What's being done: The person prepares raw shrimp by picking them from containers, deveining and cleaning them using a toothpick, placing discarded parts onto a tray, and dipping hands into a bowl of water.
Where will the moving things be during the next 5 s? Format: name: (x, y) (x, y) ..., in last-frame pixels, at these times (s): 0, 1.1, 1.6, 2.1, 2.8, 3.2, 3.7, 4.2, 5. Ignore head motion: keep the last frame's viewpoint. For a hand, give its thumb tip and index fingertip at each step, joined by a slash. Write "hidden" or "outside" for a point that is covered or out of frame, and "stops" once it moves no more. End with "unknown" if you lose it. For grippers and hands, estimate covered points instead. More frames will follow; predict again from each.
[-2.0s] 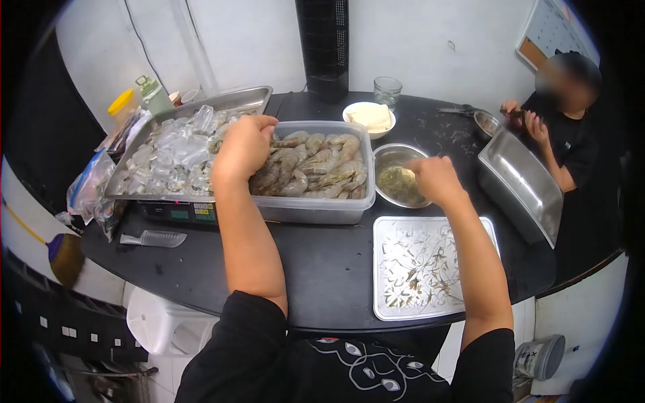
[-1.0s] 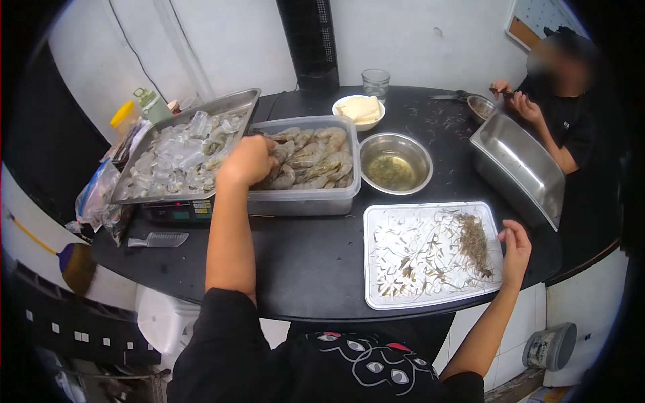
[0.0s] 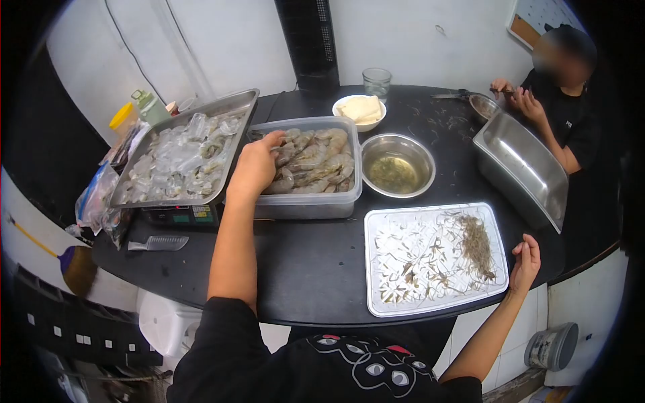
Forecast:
raw grey shrimp: hidden hidden hidden hidden (455, 228) (455, 228) (460, 234) (458, 237) (433, 247)
thin toothpick: hidden hidden hidden hidden hidden hidden (494, 245) (476, 247) (456, 246)
left hand: (275, 158)/(281, 137) (397, 236)/(405, 228) (396, 233)/(403, 227) (397, 230)/(403, 226) (397, 231)/(402, 228) (443, 230)/(441, 224) (449, 232)/(448, 223) (453, 244)/(459, 226) (434, 209)/(456, 257)
right hand: (524, 244)/(524, 235) (518, 246)/(516, 238) (517, 246)/(515, 239) (542, 238)/(542, 233) (529, 248)/(528, 241) (531, 247)/(531, 240) (494, 249)/(494, 240) (469, 253)/(470, 244) (453, 252)/(452, 243)

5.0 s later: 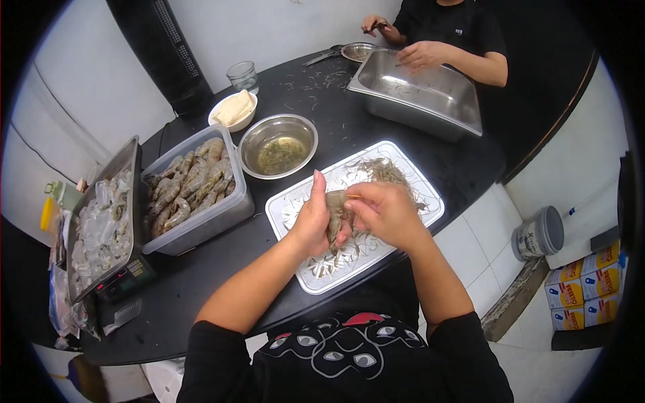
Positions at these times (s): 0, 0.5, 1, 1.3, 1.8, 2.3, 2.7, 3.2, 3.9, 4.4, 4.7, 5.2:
raw grey shrimp: (336, 207) (326, 205) (324, 206) (325, 207) (324, 205) (323, 201) (324, 198) (321, 196) (323, 197) (325, 199) (323, 199) (324, 193)
thin toothpick: (353, 197) hidden hidden hidden hidden hidden hidden hidden (331, 185) (336, 177) (342, 161) hidden
left hand: (315, 172)/(361, 207) (299, 200)/(340, 197) (302, 205)/(332, 198) (301, 207)/(332, 197) (306, 198)/(331, 198) (303, 187)/(329, 191) (301, 184)/(330, 183) (297, 182)/(330, 181) (297, 181)/(335, 181) (297, 180)/(337, 187) (295, 179)/(336, 187) (302, 174)/(334, 181)
right hand: (351, 204)/(349, 196) (361, 224)/(343, 202) (354, 226)/(339, 207) (354, 224)/(339, 204) (347, 222)/(335, 204) (338, 207)/(327, 190) (335, 196)/(324, 177) (332, 185)/(320, 176) (336, 180)/(323, 174) (342, 173)/(326, 167) (352, 157)/(337, 151) (352, 107)/(338, 109)

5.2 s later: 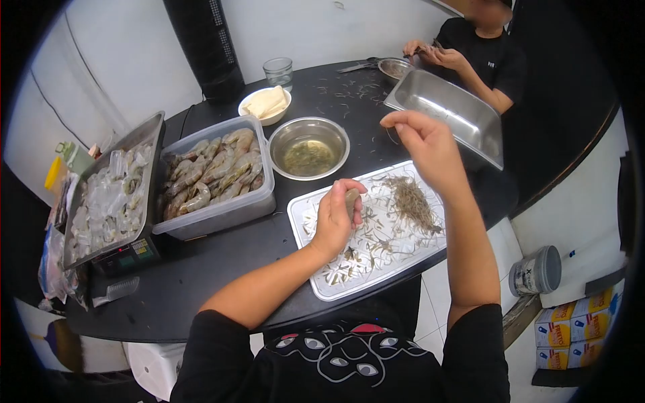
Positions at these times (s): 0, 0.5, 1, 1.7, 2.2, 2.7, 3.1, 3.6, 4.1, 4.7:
raw grey shrimp: (352, 203) (195, 133) (150, 137) hidden hidden hidden hidden hidden hidden hidden
left hand: (337, 181)/(365, 193) (159, 120)/(208, 110) (116, 128)/(158, 112) (163, 120)/(180, 135) (194, 156)/(196, 152) (190, 160)/(193, 151) (218, 164)/(214, 163) (212, 151)/(209, 151) (356, 217)/(368, 205) (358, 203)/(360, 185)
right hand: (399, 125)/(384, 124) (323, 117)/(313, 116) (324, 142)/(324, 143) (330, 143)/(329, 144) (330, 138)/(324, 140) (353, 127)/(342, 123) (443, 167)/(435, 158) (467, 180)/(462, 167) (467, 184)/(461, 170) (433, 192)/(426, 183)

